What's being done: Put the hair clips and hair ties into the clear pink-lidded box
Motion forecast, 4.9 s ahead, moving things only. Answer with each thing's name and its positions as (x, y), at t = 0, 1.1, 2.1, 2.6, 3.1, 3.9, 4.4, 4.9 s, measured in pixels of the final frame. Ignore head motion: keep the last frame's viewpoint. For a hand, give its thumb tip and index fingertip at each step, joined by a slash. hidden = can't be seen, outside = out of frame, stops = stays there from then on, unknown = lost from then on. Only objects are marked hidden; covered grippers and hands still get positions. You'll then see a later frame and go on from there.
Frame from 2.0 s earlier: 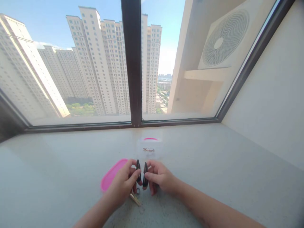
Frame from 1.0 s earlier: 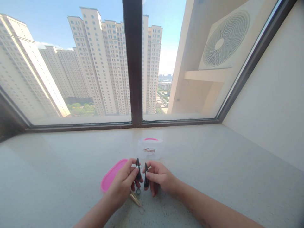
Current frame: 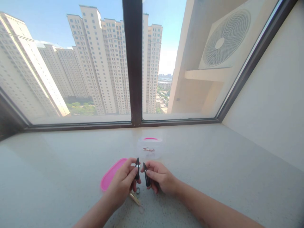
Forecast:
left hand: (141, 166)/(140, 167) (141, 166)/(140, 165) (139, 164)/(138, 163) (138, 164)/(137, 161) (139, 164)/(137, 161) (139, 165)/(139, 162) stops

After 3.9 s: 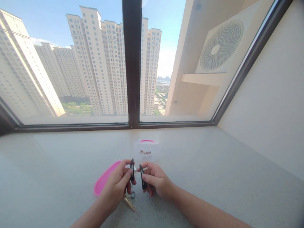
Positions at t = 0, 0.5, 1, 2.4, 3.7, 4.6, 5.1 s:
left hand: (135, 168)/(135, 165) (136, 169)/(135, 167) (137, 170)/(136, 167) (137, 168)/(137, 166) (138, 170)/(136, 172) stops
right hand: (141, 177)/(136, 172) (141, 175)/(139, 171) (141, 175)/(138, 171) (143, 170)/(140, 168) (140, 181)/(141, 177) (140, 179)/(139, 180) (140, 179)/(139, 179)

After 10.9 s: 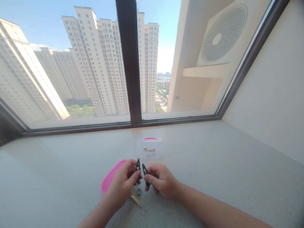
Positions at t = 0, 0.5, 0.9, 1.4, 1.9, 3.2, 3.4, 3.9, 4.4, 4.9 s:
black snap hair clip: (146, 175) (146, 170) (146, 168) (146, 168) (146, 170) (146, 170) (146, 170) stops
left hand: (142, 171)/(141, 170) (142, 172)/(141, 167) (143, 176)/(140, 158) (143, 179)/(141, 158) (143, 180)/(142, 159) (142, 181)/(142, 160) (142, 180)/(143, 160) (141, 180)/(142, 159) (142, 176)/(138, 159) (142, 174)/(139, 166)
right hand: (143, 178)/(144, 181) (144, 174)/(143, 173) (143, 179)/(142, 161) (145, 181)/(143, 155) (144, 186)/(142, 158) (144, 184)/(142, 157) (145, 183)/(142, 156) (144, 179)/(141, 158) (144, 180)/(142, 177) (145, 180)/(146, 178)

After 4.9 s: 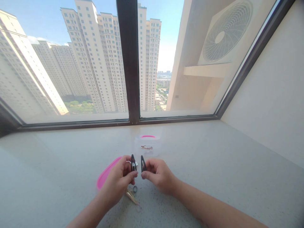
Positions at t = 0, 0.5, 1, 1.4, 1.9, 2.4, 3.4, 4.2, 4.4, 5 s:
black snap hair clip: (143, 165) (144, 163) (144, 163) (143, 168) (143, 168) (143, 166) (144, 165) (147, 166) (150, 164) (147, 165)
left hand: (138, 172)/(136, 164) (139, 171)/(137, 163) (139, 172)/(137, 163) (139, 171)/(138, 165) (140, 172)/(138, 164) (140, 172)/(138, 164) (141, 173)/(140, 163) (142, 172)/(138, 173) stops
right hand: (141, 177)/(143, 175) (141, 172)/(141, 170) (140, 173)/(141, 173) (140, 180)/(141, 177) (140, 181)/(140, 177) (140, 177)/(141, 173) (141, 175)/(140, 165) (140, 173)/(142, 171) (141, 172)/(144, 170) (144, 167)/(141, 168)

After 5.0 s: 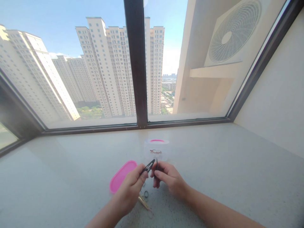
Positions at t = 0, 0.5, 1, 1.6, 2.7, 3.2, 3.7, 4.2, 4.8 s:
black snap hair clip: (157, 170) (156, 171) (154, 172) (153, 171) (154, 173) (153, 171) stops
left hand: (149, 172)/(149, 180) (149, 171)/(147, 182) (142, 164)/(138, 183) (146, 168)/(146, 181) (150, 173)/(149, 178) (150, 172)/(145, 159) (151, 178)/(147, 158) (151, 181)/(148, 156) (151, 185)/(152, 159)
right hand: (154, 172)/(151, 172) (154, 172)/(150, 174) (152, 174)/(149, 174) (152, 173)/(149, 170) (152, 171)/(151, 174) (151, 180)/(149, 162) (151, 181)/(148, 156) (151, 182)/(147, 157) (151, 183)/(146, 158)

